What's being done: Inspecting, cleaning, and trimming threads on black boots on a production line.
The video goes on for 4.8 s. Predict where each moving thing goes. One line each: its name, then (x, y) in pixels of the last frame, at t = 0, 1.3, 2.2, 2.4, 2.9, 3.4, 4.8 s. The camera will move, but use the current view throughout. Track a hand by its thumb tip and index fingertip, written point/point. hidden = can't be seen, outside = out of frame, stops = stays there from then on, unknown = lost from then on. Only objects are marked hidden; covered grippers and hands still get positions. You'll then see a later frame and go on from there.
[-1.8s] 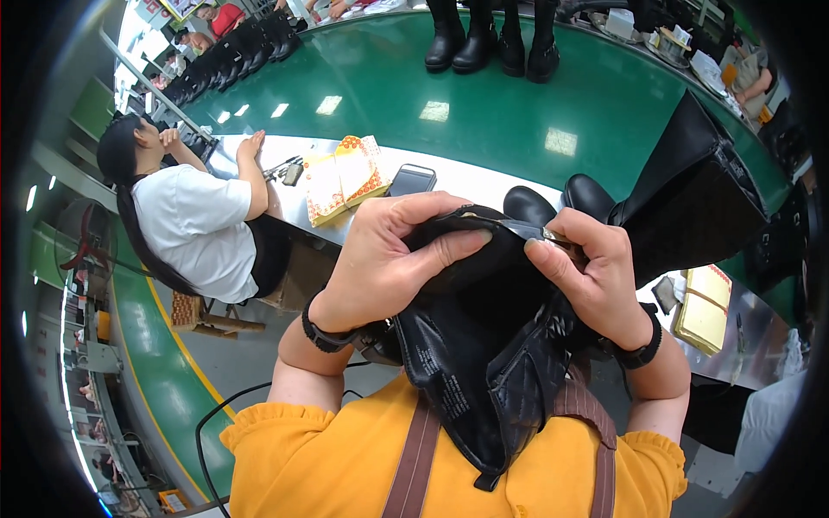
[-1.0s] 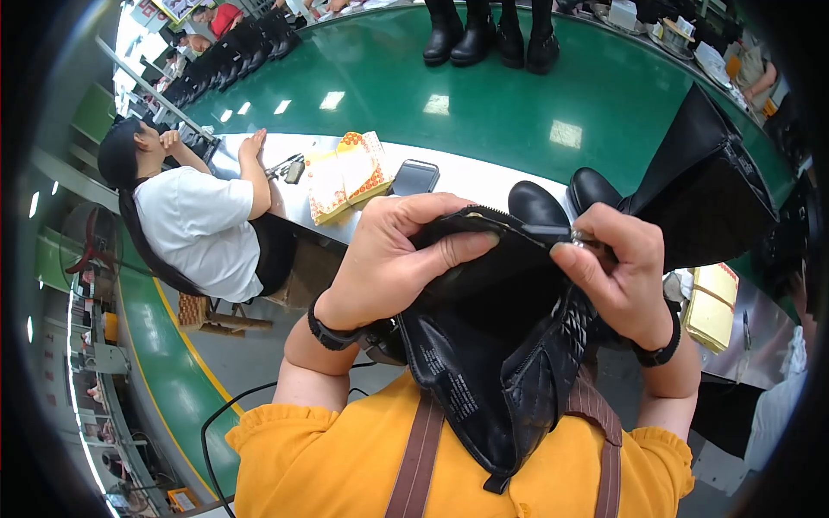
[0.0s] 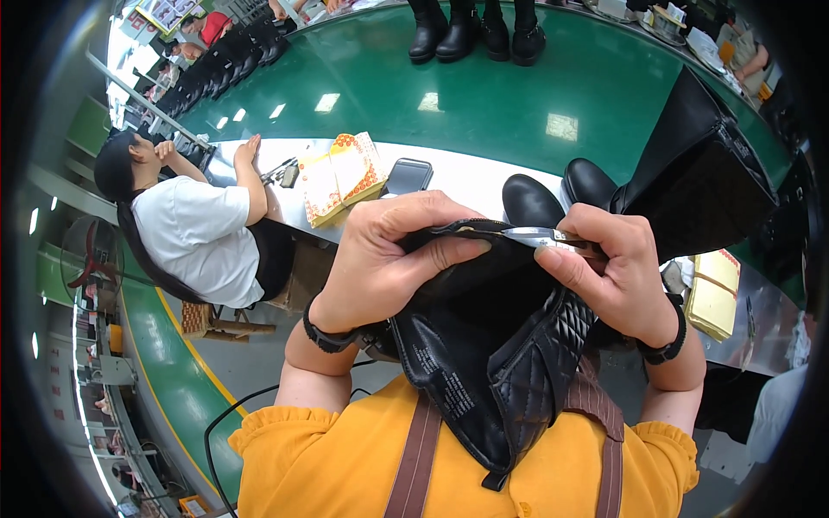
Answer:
left hand: (476, 255)/(484, 226) (481, 253)/(486, 223) (482, 258)/(483, 233) (483, 257)/(482, 233) (489, 255)/(489, 229) (494, 254)/(497, 228) (503, 263)/(506, 243)

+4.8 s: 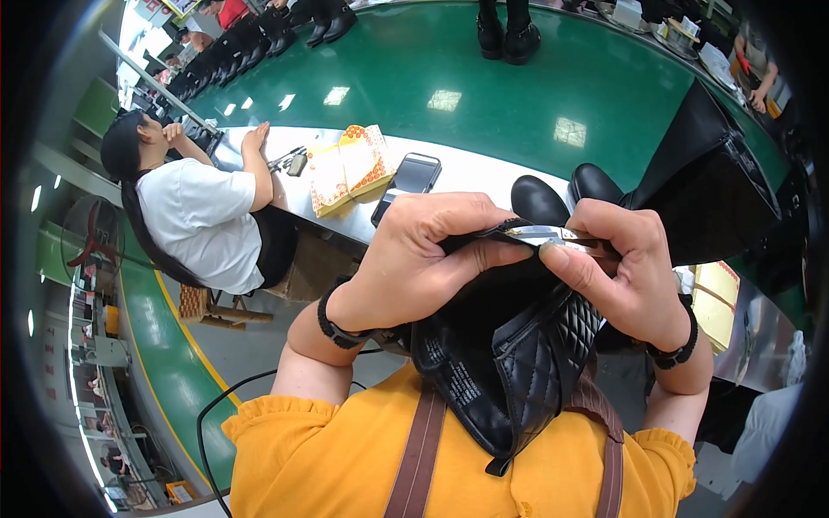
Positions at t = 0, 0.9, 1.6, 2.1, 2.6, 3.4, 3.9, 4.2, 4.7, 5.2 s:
metal thread snips: (560, 236) hidden (568, 228) (567, 233) (559, 233) (574, 238) (570, 241) (549, 251) (579, 246) (574, 253)
left hand: (512, 258)/(516, 238) (502, 251)/(505, 232) (499, 245)/(498, 227) (499, 250)/(502, 228) (501, 252)/(505, 232) (508, 250)/(512, 229) (510, 255)/(514, 235) (515, 273)/(525, 253) (519, 261)/(523, 240) (515, 264)/(529, 238)
right hand: (547, 260)/(582, 261) (613, 139)/(613, 183) (547, 246)/(594, 247) (548, 252)/(596, 250) (542, 251)/(579, 254) (555, 258)/(598, 258) (552, 261)/(595, 265) (540, 268)/(578, 264) (558, 267)/(602, 266) (557, 270)/(601, 272)

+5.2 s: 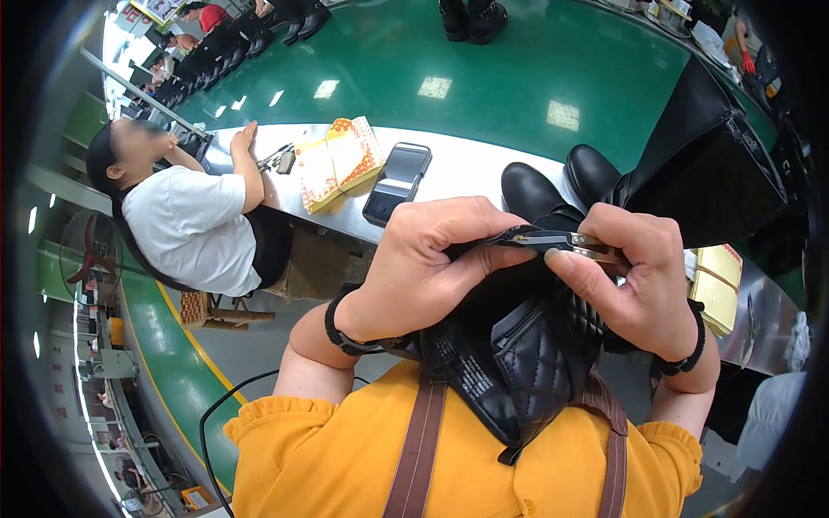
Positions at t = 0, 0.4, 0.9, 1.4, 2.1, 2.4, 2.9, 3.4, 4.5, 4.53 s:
black quilted tall boot: (512, 326) (507, 326) (525, 315) (521, 322) (519, 323) (522, 322) (519, 323) (519, 319) (534, 322) (536, 320)
metal thread snips: (570, 242) (563, 229) (600, 195) (586, 232) (587, 237) (588, 232) (580, 237) (590, 236) (608, 194) (612, 193)
left hand: (508, 256)/(522, 229) (513, 256)/(524, 232) (516, 246)/(520, 225) (517, 245)/(523, 222) (524, 249)/(533, 227) (526, 252)/(532, 227) (532, 259)/(534, 244) (531, 251)/(530, 236) (549, 271)/(567, 250) (545, 263)/(559, 243)
right hand: (553, 262)/(600, 262) (545, 252)/(586, 247) (588, 203)/(600, 234) (565, 252)/(615, 251) (564, 259)/(604, 254) (568, 252)/(612, 253) (558, 259)/(600, 253) (567, 255)/(611, 255) (576, 230)/(609, 239) (583, 219)/(614, 234)

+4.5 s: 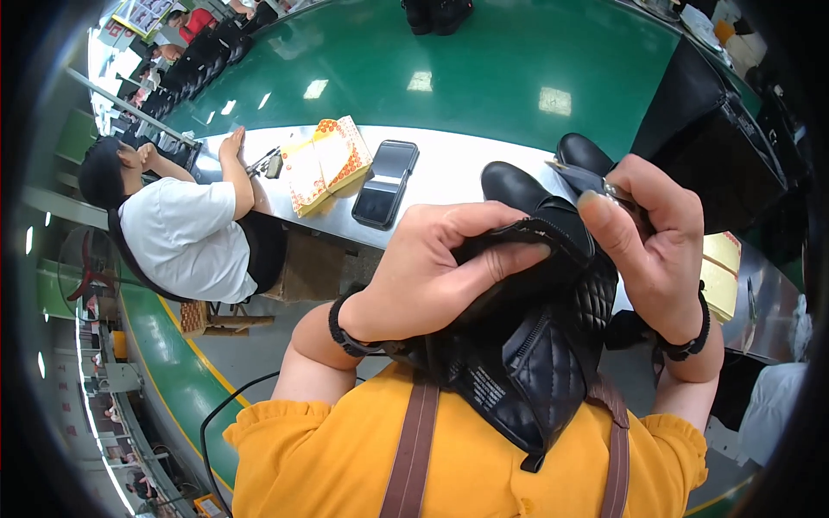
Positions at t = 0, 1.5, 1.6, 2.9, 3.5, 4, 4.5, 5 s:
metal thread snips: (602, 188) (602, 235) (602, 237) (598, 235) (593, 245) stops
left hand: (533, 264)/(547, 243) (524, 252)/(537, 227) (525, 251)/(535, 226) (531, 246)/(533, 229) (529, 267)/(534, 248) (531, 261)/(536, 241) stops
right hand: (571, 218)/(606, 231) (576, 256)/(617, 255) (577, 258)/(617, 256) (577, 255)/(617, 257) (569, 268)/(608, 256) (572, 264)/(615, 254) stops

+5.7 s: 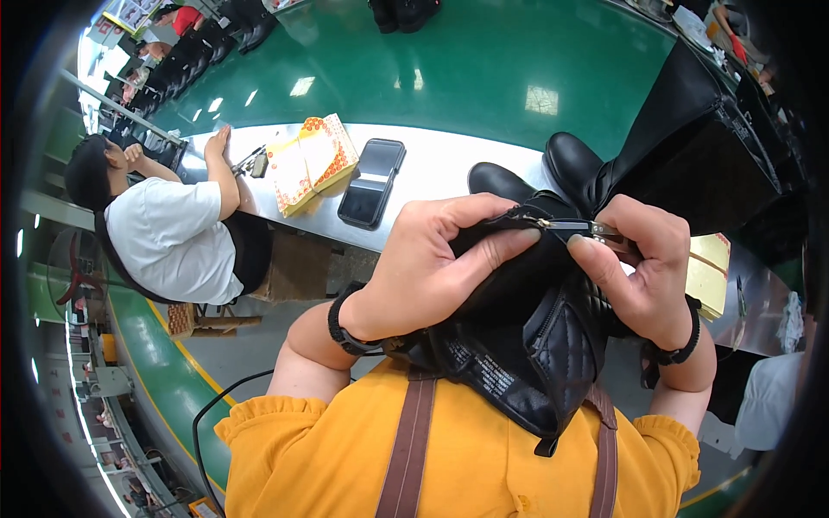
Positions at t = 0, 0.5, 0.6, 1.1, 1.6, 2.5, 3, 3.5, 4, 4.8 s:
black quilted tall boot: (521, 317) (522, 317) (522, 317) (521, 324) (530, 313) (526, 318) (529, 318) (535, 306) stops
metal thread snips: (592, 229) (584, 229) (582, 230) (579, 239) (646, 200) (606, 200) (599, 199) (572, 161) (591, 152) (768, 272)
left hand: (524, 246)/(525, 232) (521, 245)/(533, 221) (521, 246)/(533, 222) (527, 255)/(531, 237) (523, 242)/(525, 227) (528, 258)/(528, 240) (528, 258)/(532, 237) (520, 136)/(508, 97) (392, 17)/(400, 52) (434, 50)/(430, 40)
right hand: (567, 247)/(603, 248) (567, 250)/(601, 250) (567, 250)/(601, 250) (562, 258)/(603, 246) (616, 210)/(639, 232) (576, 222)/(606, 225) (570, 226)/(560, 203) (570, 184)/(584, 152) (591, 180)/(608, 161) (766, 276)/(771, 278)

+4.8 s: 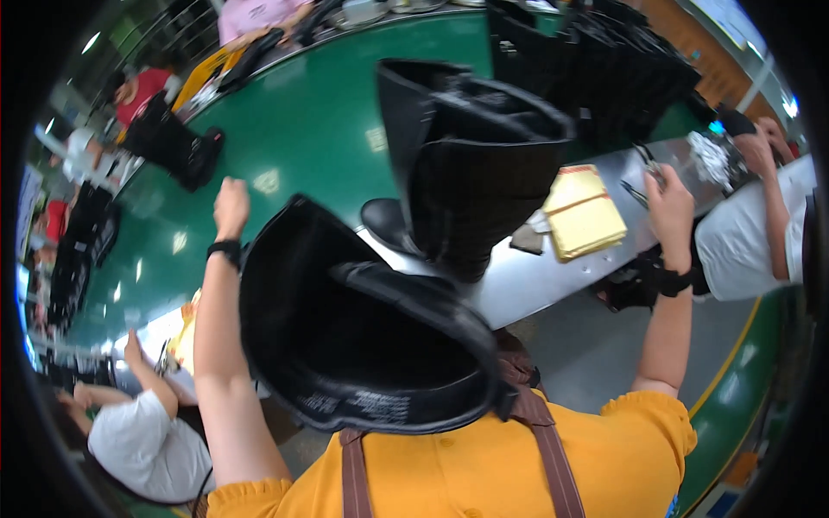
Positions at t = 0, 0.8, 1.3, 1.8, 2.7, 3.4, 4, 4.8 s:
black quilted tall boot: (369, 324) (398, 292) (307, 257) (299, 239) stops
black quilted tall boot: (464, 175) (464, 175) (501, 174) (524, 179) (524, 179) (524, 179) (529, 168) (535, 174)
metal thread snips: (652, 168) (628, 208) (628, 208) (628, 208) (628, 208) (628, 208) (628, 208) hidden
left hand: (247, 182)/(241, 173) (298, 268)/(262, 218) (326, 264)/(335, 261) (325, 314)/(315, 281) (371, 310)/(356, 290) (381, 315)/(358, 290) (469, 258)/(461, 249) (498, 199)/(508, 228)
right hand: (651, 175)/(659, 169) (557, 254)/(553, 185) (486, 235)/(487, 217) (470, 282)/(477, 273) (358, 268)/(373, 295) (347, 268)/(354, 299) (490, 263)/(496, 235) (533, 267)/(550, 207)

